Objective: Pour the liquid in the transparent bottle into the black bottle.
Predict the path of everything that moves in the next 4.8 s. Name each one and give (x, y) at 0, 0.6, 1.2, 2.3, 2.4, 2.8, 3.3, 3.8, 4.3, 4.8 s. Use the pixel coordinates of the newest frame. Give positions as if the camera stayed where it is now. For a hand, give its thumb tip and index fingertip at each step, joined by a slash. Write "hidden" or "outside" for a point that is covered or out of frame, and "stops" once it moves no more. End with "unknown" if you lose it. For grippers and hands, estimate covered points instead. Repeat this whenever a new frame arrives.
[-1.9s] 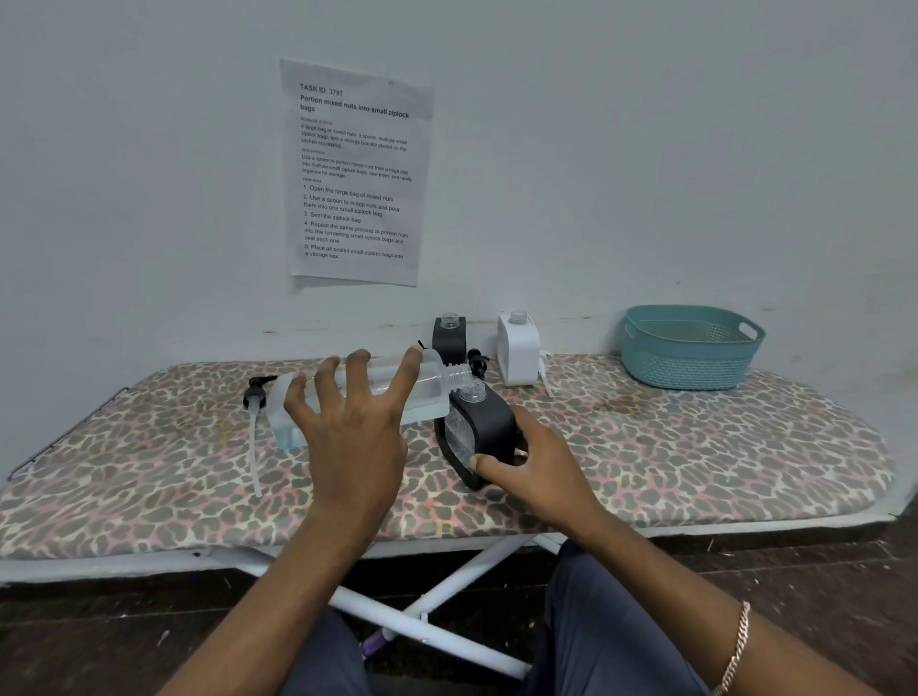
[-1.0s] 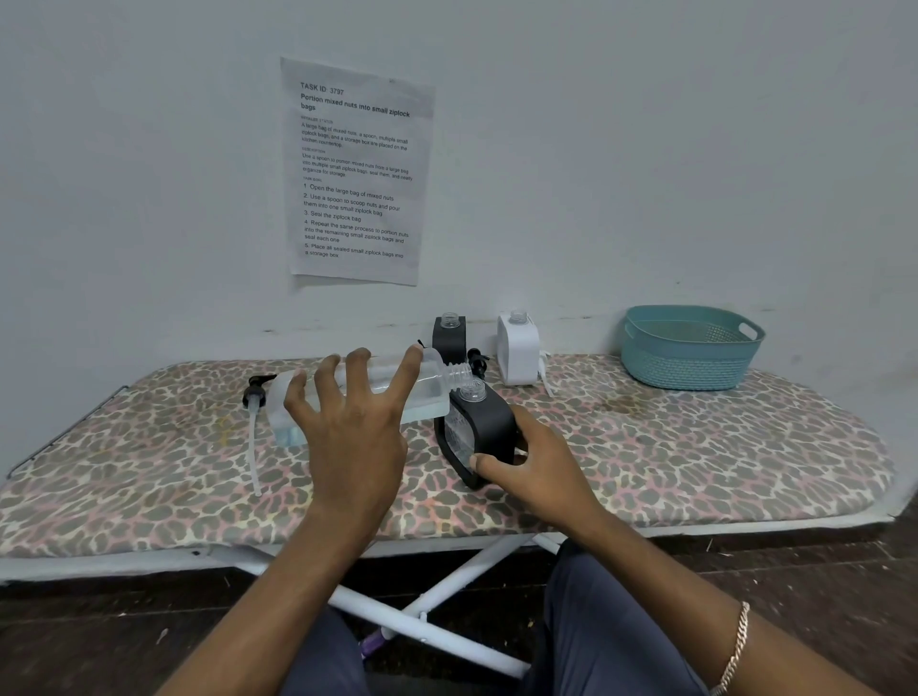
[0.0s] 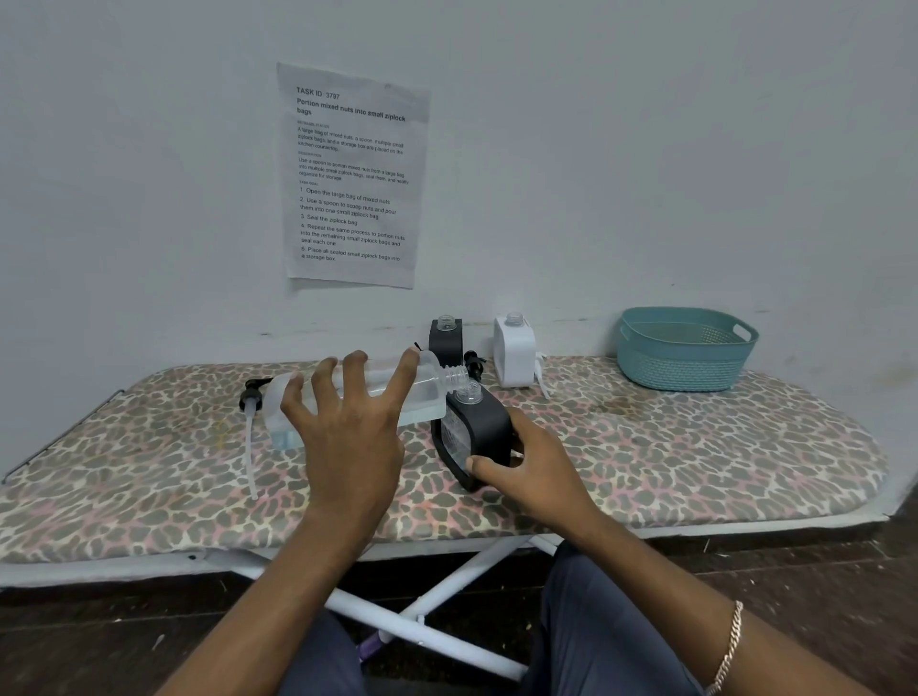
transparent plastic bottle: (364, 397) (363, 397) (364, 398) (364, 396) (364, 396) (364, 397) (365, 404) (316, 384) (320, 397) (317, 396)
black square dispenser bottle: (472, 436) (472, 436) (472, 436) (473, 437) (473, 437) (473, 437) (472, 434) (464, 434) (447, 430) (444, 430)
left hand: (353, 437)/(394, 356) (355, 435)/(396, 356) (352, 437)/(395, 357) (353, 436)/(396, 356) (352, 437)/(395, 356) (354, 437)/(395, 356) (368, 441)/(386, 356) (350, 384)/(288, 351) (351, 397)/(289, 373) (358, 398)/(273, 357)
right hand: (473, 458)/(481, 413) (473, 459)/(481, 414) (473, 459)/(480, 415) (472, 458)/(481, 413) (471, 458)/(480, 413) (471, 459)/(480, 413) (470, 458)/(481, 416) (455, 456)/(468, 415) (430, 459)/(452, 422) (424, 459)/(451, 419)

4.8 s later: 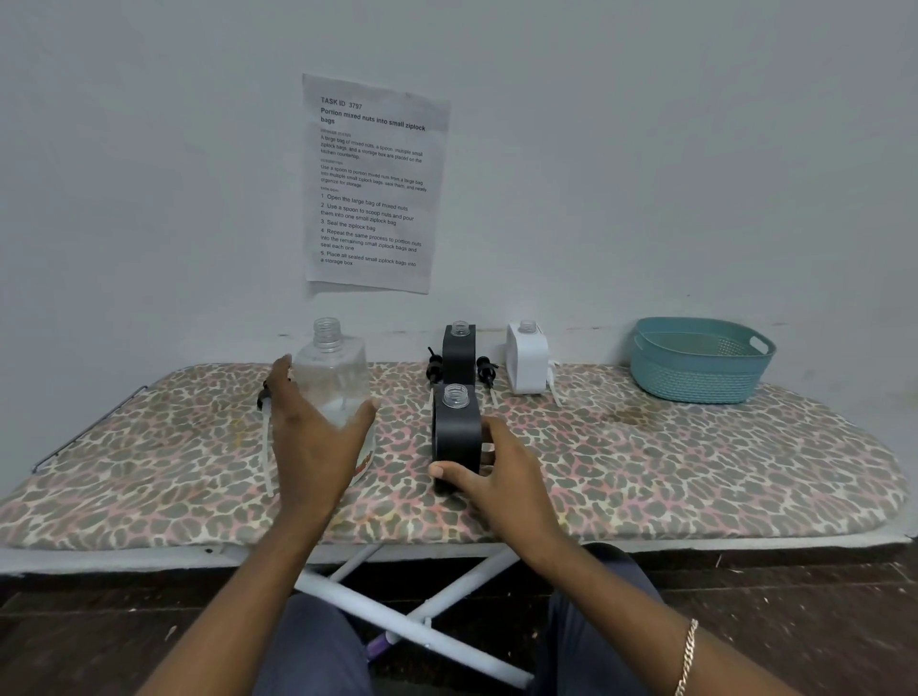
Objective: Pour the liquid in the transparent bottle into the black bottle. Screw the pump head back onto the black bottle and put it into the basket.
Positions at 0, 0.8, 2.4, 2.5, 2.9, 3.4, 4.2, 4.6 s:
black pump head: (435, 370) (435, 370) hidden hidden (401, 349) (419, 259) (436, 368) (448, 381)
left hand: (373, 401)/(292, 359) (480, 455)/(430, 408) (445, 459)/(431, 432) (445, 458)/(431, 432) (445, 459)/(432, 430) (446, 462)/(432, 426) (449, 458)/(437, 415) (449, 466)/(441, 422)
right hand: (436, 463)/(464, 425) (473, 491)/(464, 431) unknown

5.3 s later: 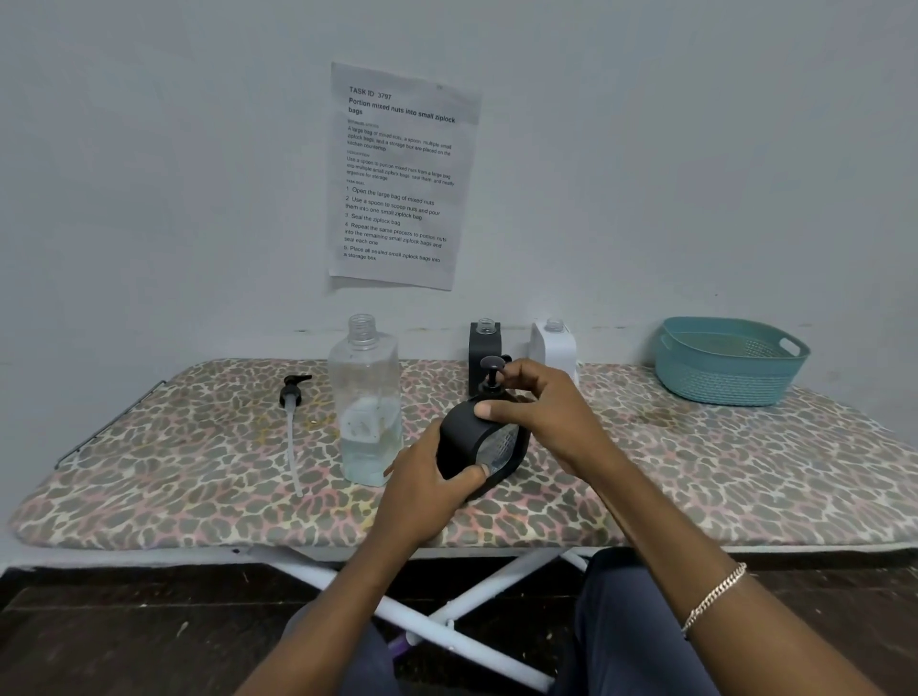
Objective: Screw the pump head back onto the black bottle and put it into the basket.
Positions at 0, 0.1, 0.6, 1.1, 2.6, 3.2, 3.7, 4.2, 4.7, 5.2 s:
black square dispenser bottle: (482, 446) (482, 446) (482, 446) (483, 445) (482, 447) (481, 447) (481, 445) (502, 436) (653, 319) (772, 265)
black pump head: (491, 379) (491, 377) (492, 378) (493, 379) (490, 380) (490, 379) (489, 379) (506, 367) (653, 245) (790, 197)
left hand: (483, 467)/(475, 421) (484, 466)/(475, 420) (484, 467)/(474, 419) (484, 469)/(476, 420) (487, 466)/(478, 423) (487, 466)/(478, 424) (490, 465)/(479, 423) (508, 449)/(491, 402) (649, 332)/(634, 298) (736, 273)/(726, 261)
right hand: (477, 408)/(489, 385) (468, 404)/(494, 387) (469, 406)/(502, 387) (468, 404)/(494, 382) (480, 403)/(495, 371) (478, 404)/(495, 371) (482, 403)/(493, 373) (497, 388)/(505, 368) (644, 270)/(639, 259) (774, 218)/(776, 221)

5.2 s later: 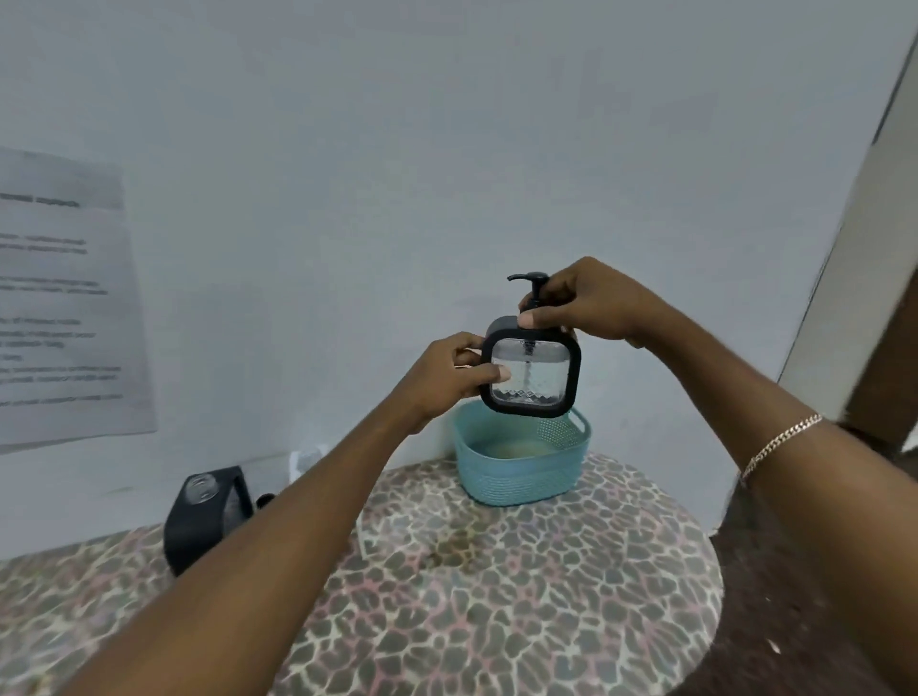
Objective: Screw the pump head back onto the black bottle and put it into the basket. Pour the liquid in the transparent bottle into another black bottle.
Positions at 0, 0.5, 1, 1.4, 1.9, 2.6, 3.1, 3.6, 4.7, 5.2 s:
black square dispenser bottle: (531, 369) (545, 412) (543, 431) stops
black pump head: (534, 293) (556, 357) (552, 389) stops
black square dispenser bottle: (208, 519) (208, 519) (208, 519) (208, 519) (208, 519) (208, 519) (208, 519) (207, 523) outside outside
left hand: (500, 376)/(493, 357) (524, 418)/(504, 400) (520, 441)/(529, 426) (533, 444)/(533, 423) (521, 439)/(504, 406) (251, 621)/(228, 549) outside outside outside outside
right hand: (520, 320)/(526, 318) (532, 377)/(555, 385) (532, 405)/(553, 416) (527, 406)/(551, 410) (535, 403)/(569, 377) (270, 543)/(316, 483) (139, 583)/(200, 515) (150, 563)/(225, 514) outside outside

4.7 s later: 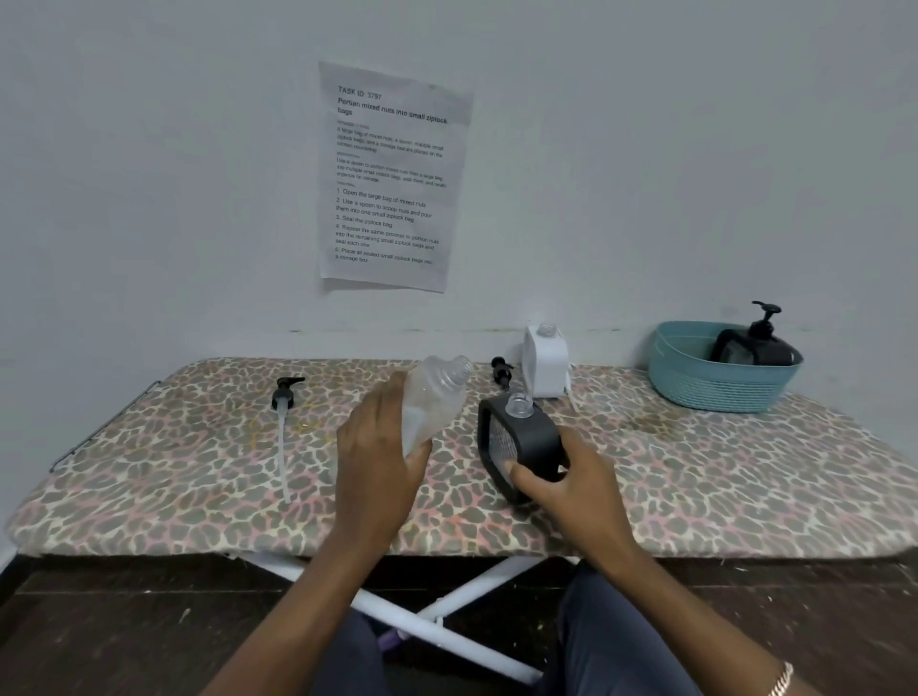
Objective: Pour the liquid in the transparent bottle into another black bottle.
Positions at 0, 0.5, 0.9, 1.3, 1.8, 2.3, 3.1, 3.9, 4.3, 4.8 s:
left hand: (426, 438)/(398, 377) (427, 460)/(423, 380) (412, 451)/(424, 376) (408, 447)/(428, 372) (400, 442)/(431, 369) (394, 438)/(433, 367) stops
right hand: (514, 466)/(532, 435) (504, 477)/(523, 451) stops

